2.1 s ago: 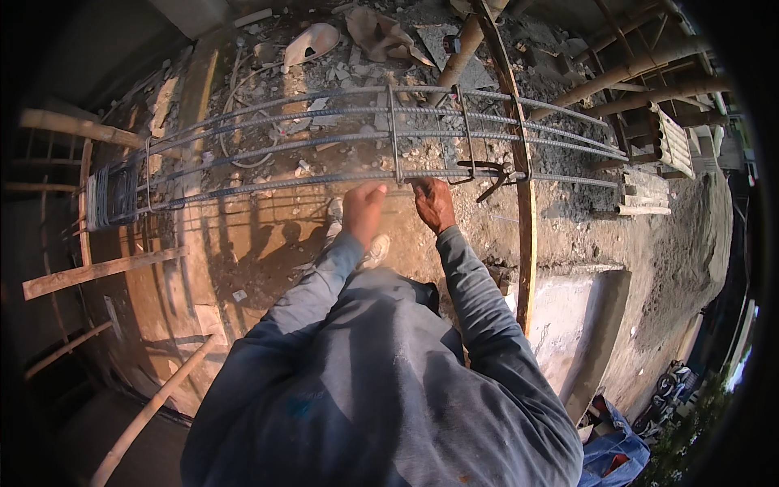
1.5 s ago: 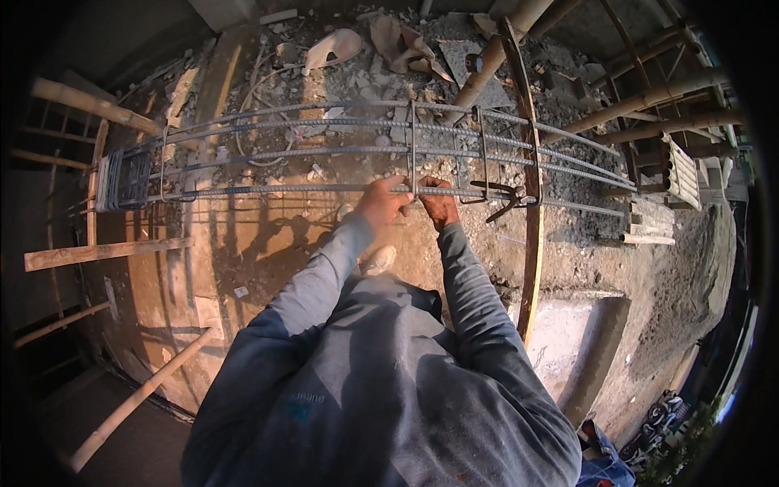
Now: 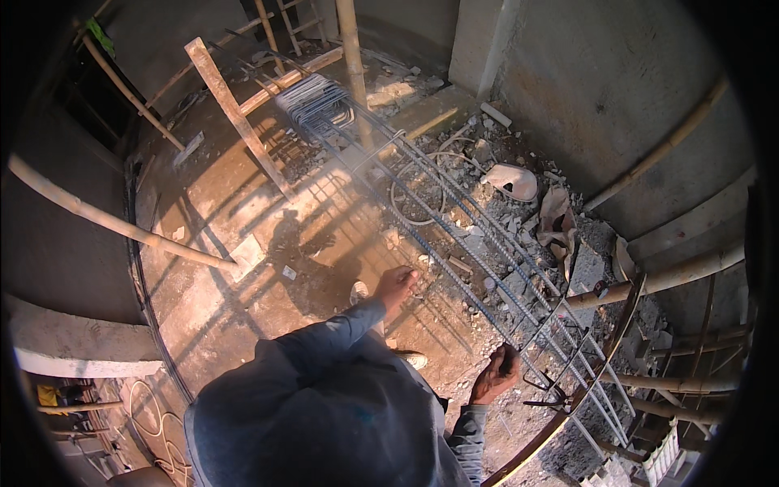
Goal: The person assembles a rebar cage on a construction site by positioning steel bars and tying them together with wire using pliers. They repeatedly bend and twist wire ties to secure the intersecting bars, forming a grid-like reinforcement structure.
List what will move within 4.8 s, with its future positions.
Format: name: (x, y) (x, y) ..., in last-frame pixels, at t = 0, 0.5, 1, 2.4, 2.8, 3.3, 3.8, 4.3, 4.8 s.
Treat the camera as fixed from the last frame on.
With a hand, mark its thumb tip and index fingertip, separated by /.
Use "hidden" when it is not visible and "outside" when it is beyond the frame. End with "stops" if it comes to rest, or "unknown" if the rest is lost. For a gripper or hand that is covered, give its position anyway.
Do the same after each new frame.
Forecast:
long steel rebar cage: (469, 243) (469, 243) (469, 243) (469, 243) (271, 73) (266, 66) (254, 61) (274, 74) (280, 79)
left hand: (415, 274)/(417, 275) (295, 211)/(299, 212) (213, 222)/(217, 221) (186, 109)/(192, 111) (214, 70)/(222, 76) (228, 61)/(234, 61) (231, 63)/(234, 64) (235, 59)/(241, 63) (248, 43)/(252, 44)
right hand: (504, 349)/(498, 350) (406, 231)/(407, 236) (269, 173)/(268, 172) (223, 98)/(223, 98) (266, 47)/(270, 46) (269, 55)/(272, 59) (267, 63)/(269, 64) (263, 54)/(265, 60) (247, 72)/(246, 77)

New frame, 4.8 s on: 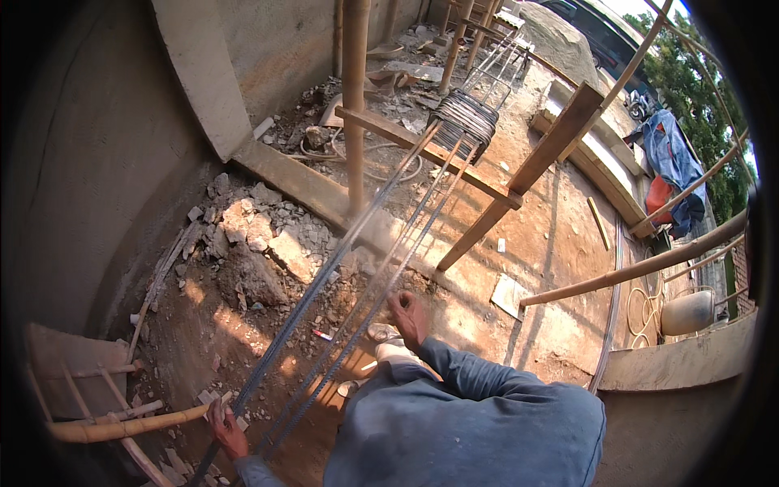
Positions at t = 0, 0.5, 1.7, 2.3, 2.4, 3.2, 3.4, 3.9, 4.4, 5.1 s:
long steel rebar cage: (426, 177) (428, 175) (441, 149) (500, 63) stops
left hand: (227, 410)/(224, 406) (219, 383)/(218, 394) (220, 378)/(215, 377) (536, 265)/(533, 264) (547, 254)/(545, 252) (576, 146)/(571, 149) (562, 136)/(559, 142) (541, 87)/(540, 90) (517, 62)/(512, 64) (512, 69)/(510, 72)
right hand: (385, 294)/(388, 302) (365, 317)/(361, 325) (433, 332)/(430, 337) (550, 275)/(543, 281) (554, 272)/(548, 276) (574, 257)/(571, 260) (566, 257)/(563, 261) (583, 154)/(581, 158) (534, 71)/(531, 74) (523, 68)/(519, 68)

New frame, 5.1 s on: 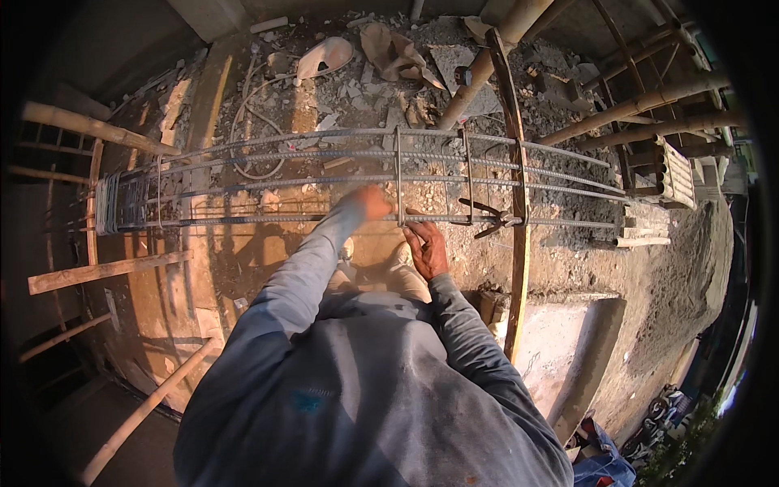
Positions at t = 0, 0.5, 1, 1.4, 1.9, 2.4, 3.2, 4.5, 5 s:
left hand: (391, 206)/(381, 205) (397, 247)/(399, 240) (397, 221)/(402, 223) (390, 223)/(393, 214) (389, 241)/(396, 231) (384, 240)/(398, 235) (396, 225)/(394, 224) (399, 227)/(395, 207) (399, 222)/(381, 211)
right hand: (406, 232)/(407, 222) (400, 251)/(398, 244) (403, 250)/(396, 242) (425, 218)/(428, 217) (408, 231)/(409, 219) (396, 244)/(400, 232) (425, 231)/(422, 228) (410, 223)/(412, 215) (408, 214)/(413, 209)

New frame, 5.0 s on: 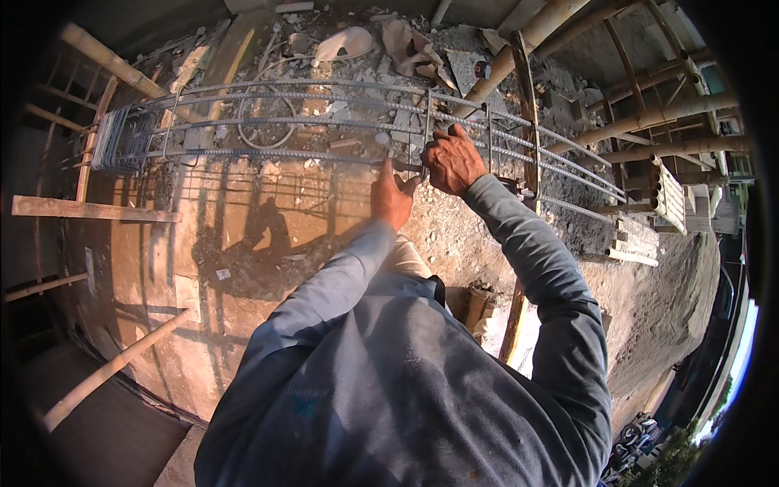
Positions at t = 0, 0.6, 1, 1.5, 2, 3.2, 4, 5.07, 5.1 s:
dark steel tying pliers: (516, 187) (516, 187) (516, 187) (516, 187) (516, 187) (444, 217) (464, 233) (439, 233) (445, 233)
thin tie wire: (421, 172) (418, 184) (412, 188) (404, 191) (401, 189) (403, 191) (416, 204) (414, 193) (414, 195)
left hand: (416, 181)/(399, 168) (421, 189)/(421, 190) (380, 184)/(389, 197) (403, 175)/(405, 173) (403, 167)/(405, 165) (403, 172)/(407, 170) (398, 188)/(403, 190) (404, 182)/(417, 191) (405, 182)/(417, 191)
right hand: (429, 170)/(434, 165) (416, 194)/(420, 191) (424, 183)/(406, 190) (471, 247)/(443, 237) (489, 218)/(492, 228) (424, 217)/(420, 226) (454, 239)/(453, 238) (429, 236)/(424, 235) (435, 237)/(430, 237)

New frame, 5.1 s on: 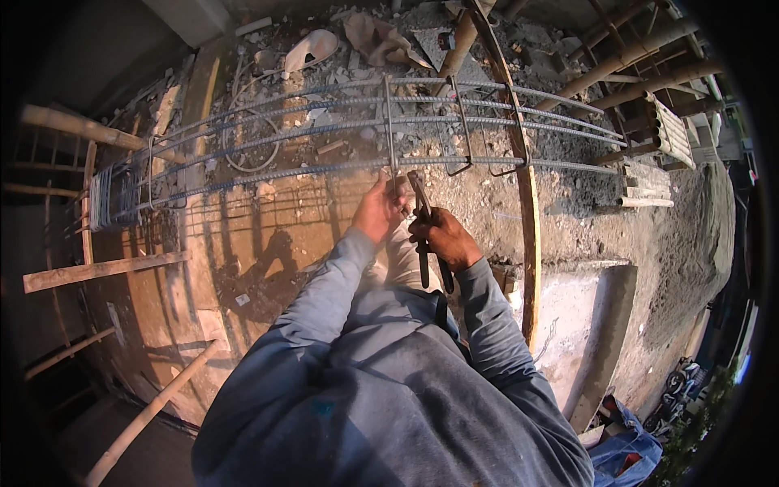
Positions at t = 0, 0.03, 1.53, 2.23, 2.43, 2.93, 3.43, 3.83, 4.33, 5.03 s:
dark steel tying pliers: (426, 222) (432, 220) (394, 211) (395, 223) (396, 219) (392, 204) (396, 222) (397, 228) stops
thin tie wire: (397, 185) (397, 186) (393, 176) (392, 170) (392, 169) (389, 156) (393, 168) (393, 172) (394, 170) (392, 186)
left hand: (384, 175)/(400, 182) (384, 175)/(400, 182) (394, 183)/(393, 183) (410, 186)/(404, 198) (409, 183)/(404, 195) (404, 172)/(403, 185) (412, 192)/(405, 202) (408, 194)/(410, 205) (414, 188)/(409, 205) (387, 141)/(394, 149)
right hand: (417, 227)/(414, 226) (425, 226)/(421, 227) (384, 215)/(388, 207) (390, 302)/(388, 292) (440, 323)/(436, 318) (428, 347)/(429, 342) (380, 252)/(373, 254) (401, 249)/(382, 254) (385, 260)/(399, 235) (398, 270)/(407, 253)

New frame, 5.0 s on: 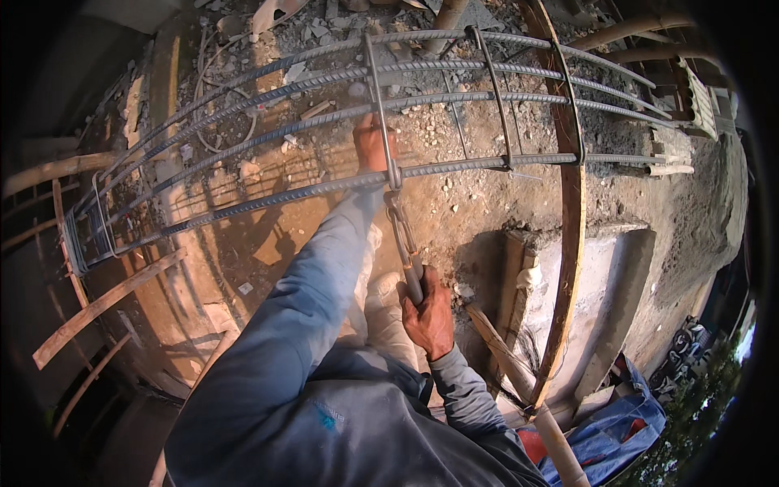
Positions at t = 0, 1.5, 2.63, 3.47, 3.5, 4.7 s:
dark steel tying pliers: (404, 243) (419, 227) (460, 241) (419, 227) (416, 227) (431, 245)
thin tie wire: (393, 184) (404, 163) (401, 180) (415, 170) (414, 169) (403, 171)
left hand: (381, 112)/(391, 122) (438, 208)/(422, 227) (457, 173)/(462, 203) (442, 207)/(433, 227) (439, 211)/(429, 229) (455, 217)/(452, 225)
right hand: (409, 296)/(419, 275) (406, 280)/(420, 264) (486, 297)/(506, 265) (408, 275)/(429, 267) (400, 274)/(422, 267) (470, 328)/(478, 311)

